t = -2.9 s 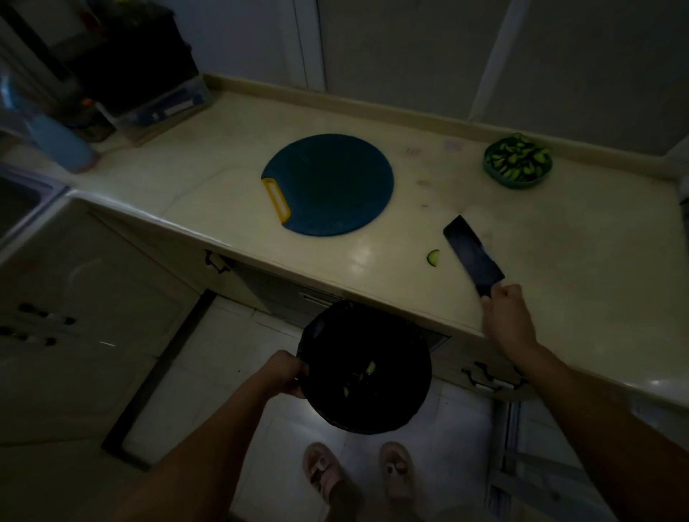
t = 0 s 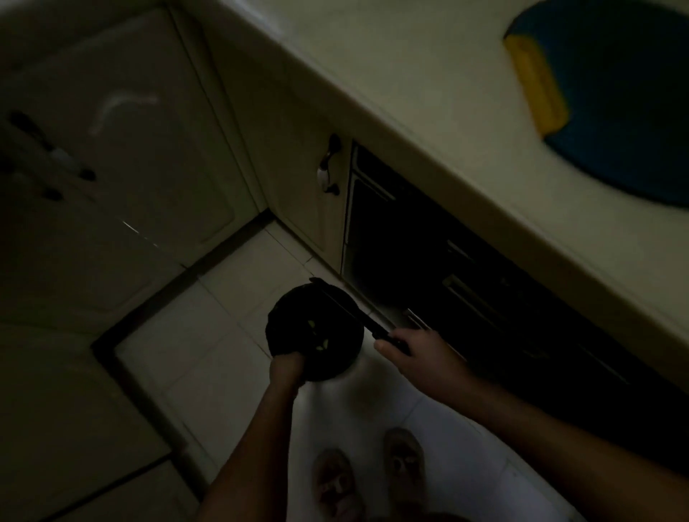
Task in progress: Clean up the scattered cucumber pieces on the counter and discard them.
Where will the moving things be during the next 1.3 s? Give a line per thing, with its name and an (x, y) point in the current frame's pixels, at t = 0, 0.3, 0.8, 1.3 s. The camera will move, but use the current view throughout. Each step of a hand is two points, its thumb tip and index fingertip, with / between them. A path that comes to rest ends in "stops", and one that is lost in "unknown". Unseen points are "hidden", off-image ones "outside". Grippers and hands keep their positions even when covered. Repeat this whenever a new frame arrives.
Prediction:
black cleaver knife: (350, 307) (401, 272) outside outside
left hand: (304, 355)/(304, 357) (308, 268)/(305, 291) (648, 98)/(582, 71) (671, 159)/(631, 48)
right hand: (377, 340)/(385, 355) (463, 345)/(453, 335) outside outside

